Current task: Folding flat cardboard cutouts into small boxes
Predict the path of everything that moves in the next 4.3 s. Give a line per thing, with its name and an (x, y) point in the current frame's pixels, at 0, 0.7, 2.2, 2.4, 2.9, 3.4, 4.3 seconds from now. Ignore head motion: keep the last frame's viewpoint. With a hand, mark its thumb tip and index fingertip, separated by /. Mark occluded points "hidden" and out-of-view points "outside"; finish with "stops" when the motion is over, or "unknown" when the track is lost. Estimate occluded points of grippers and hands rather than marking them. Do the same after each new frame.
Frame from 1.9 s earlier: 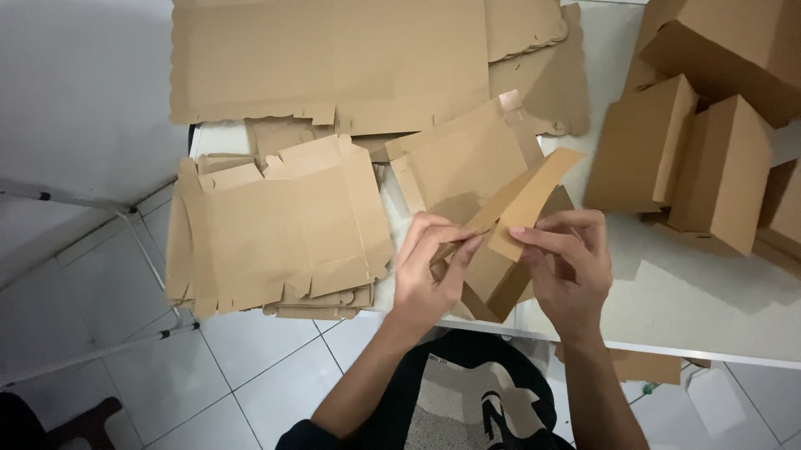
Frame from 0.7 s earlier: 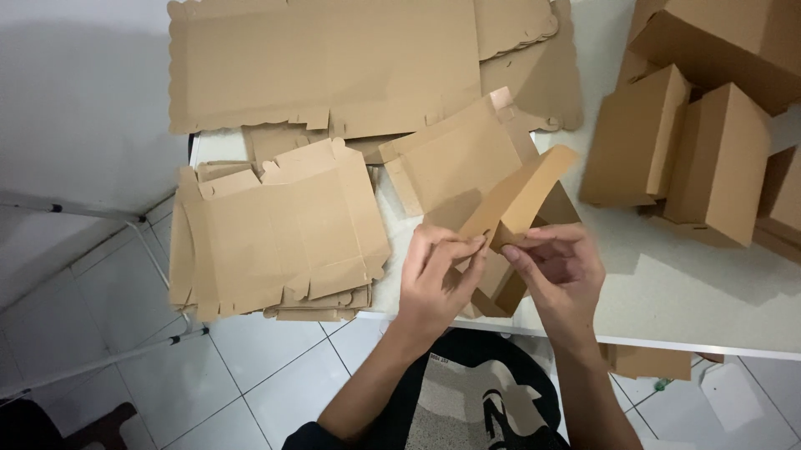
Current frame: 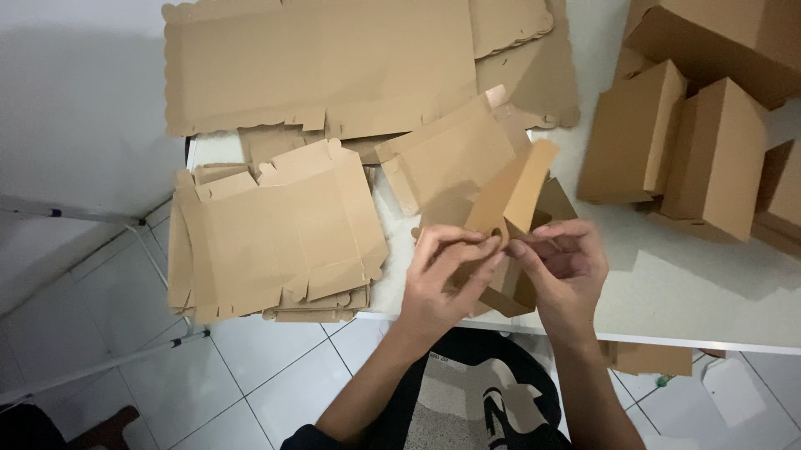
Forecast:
small brown cardboard box with hinged lid: (503, 238) (505, 238) (515, 248) (518, 244) (530, 245) (512, 250) (470, 254)
left hand: (500, 254)/(496, 244) (492, 251)/(489, 240) (497, 265)/(496, 263) (495, 266)/(492, 266) (505, 273)/(501, 269) (510, 276)/(521, 246) (397, 204)/(392, 206)
right hand: (519, 244)/(542, 232) (508, 250)/(536, 239) (514, 255)/(541, 229) (510, 252)/(535, 228) (504, 257)/(527, 225) (523, 241)/(554, 206) (562, 227)/(585, 223)

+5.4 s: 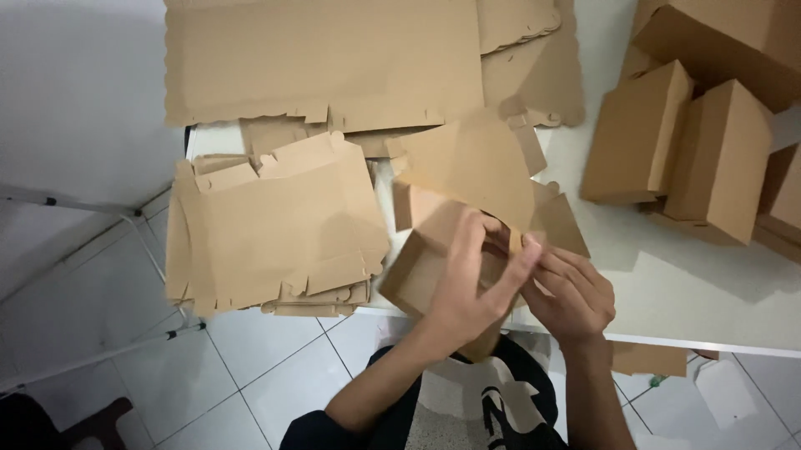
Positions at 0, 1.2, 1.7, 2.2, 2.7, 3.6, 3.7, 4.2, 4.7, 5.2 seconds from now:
small brown cardboard box with hinged lid: (453, 256) (470, 256) (470, 249) (466, 225) (470, 224) (488, 225) (511, 230) (499, 231) (489, 232) (482, 226)
left hand: (537, 263)/(511, 246) (517, 254)/(517, 242) (507, 253)/(509, 248) (504, 261)/(503, 251) (515, 266)/(522, 249) (537, 288)/(543, 261) (511, 271)/(513, 237) (417, 222)/(424, 206) (414, 220)/(420, 198) (401, 225)/(408, 193)
right hand: (515, 256)/(526, 274) (537, 243)/(546, 249) (524, 251)/(537, 258) (520, 264)/(533, 263) (529, 245)/(562, 239) (519, 269)/(531, 255) (543, 254)/(566, 228) (567, 262)/(556, 233) (546, 231)/(549, 213) (564, 234)/(555, 191)

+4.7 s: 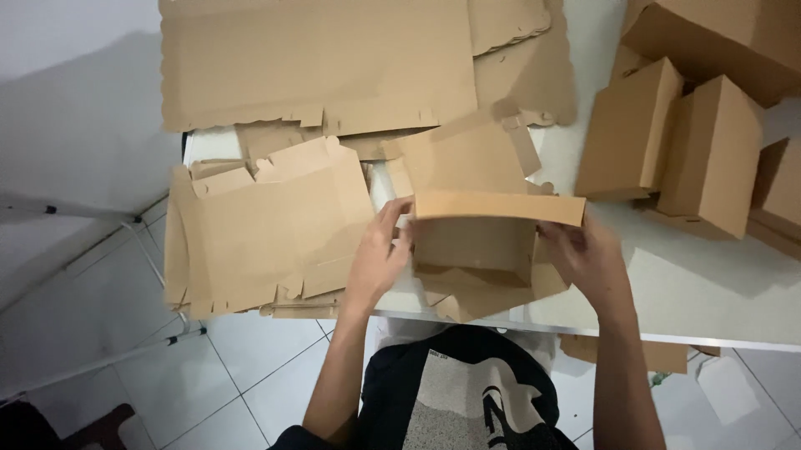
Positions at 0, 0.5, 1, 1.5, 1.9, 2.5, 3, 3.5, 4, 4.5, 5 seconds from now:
small brown cardboard box with hinged lid: (486, 234) (479, 228) (481, 235) (481, 234) (479, 229) (480, 225) (488, 225) (472, 223) (509, 255) (480, 253) (493, 238)
left hand: (411, 222)/(418, 201) (399, 228)/(405, 196) (428, 251)/(423, 257) (426, 254)/(411, 257) (422, 245)/(414, 257) (432, 247)/(418, 251) (435, 249)/(425, 237) (433, 233)/(415, 208) (468, 319)/(442, 211) (467, 287)/(451, 250) (461, 256)/(452, 226)
right hand: (543, 232)/(545, 214) (560, 235)/(551, 192) (531, 253)/(527, 251) (528, 246)/(527, 238) (532, 244)/(529, 240) (535, 240)/(535, 231) (548, 240)/(541, 216) (527, 244)/(541, 214) (530, 297)/(588, 214) (485, 304)/(489, 250) (499, 277)/(517, 238)

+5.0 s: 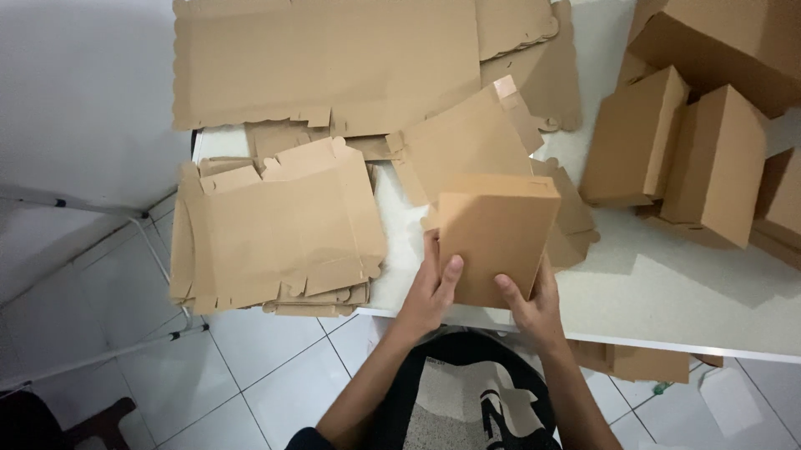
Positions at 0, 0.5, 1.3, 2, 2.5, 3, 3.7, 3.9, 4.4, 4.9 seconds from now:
small brown cardboard box with hinged lid: (494, 239) (539, 235) (495, 219) (487, 216) (496, 245) (508, 239) (455, 241) (458, 234) (489, 213) (603, 108)
flat brown cardboard box cutout: (482, 172) (482, 172) (482, 172) (482, 172) (482, 172) (482, 172) (482, 172) (482, 172) (482, 172) (430, 224)
left hand: (462, 256)/(454, 226) (472, 265)/(456, 190) (469, 248)/(441, 193) (471, 267)/(423, 176) (470, 261)/(448, 216) (456, 260)/(439, 206) (422, 230)/(396, 211) (419, 208)/(396, 194) (459, 212)/(441, 205) (467, 283)/(468, 273)
right hand: (500, 278)/(519, 240) (519, 274)/(541, 235) (488, 269)/(501, 230) (520, 261)/(538, 196) (513, 260)/(562, 195) (527, 264)/(578, 199) (472, 290)/(491, 239) (467, 296)/(484, 265) (491, 274)/(513, 245) (617, 199)/(603, 181)

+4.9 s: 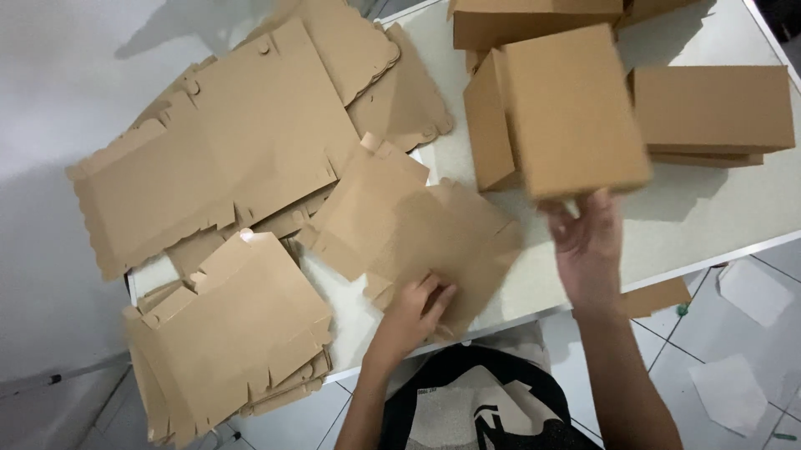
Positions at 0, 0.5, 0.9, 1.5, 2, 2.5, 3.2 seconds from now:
small brown cardboard box with hinged lid: (573, 112) (719, 146) stops
flat brown cardboard box cutout: (411, 234) (432, 212) (465, 193) (463, 214) (480, 210) stops
left hand: (454, 289)/(455, 279) (456, 326)/(454, 269) (419, 273)/(416, 230) (439, 251)/(411, 223) (435, 259)/(445, 238) (439, 266)/(434, 241) (428, 260)/(438, 230)
right hand: (594, 200)/(581, 182) (473, 265)/(486, 256) (481, 269)/(499, 234) (478, 279)/(485, 260) (474, 263)/(474, 241) (445, 267)/(439, 228) (448, 260)/(444, 226)

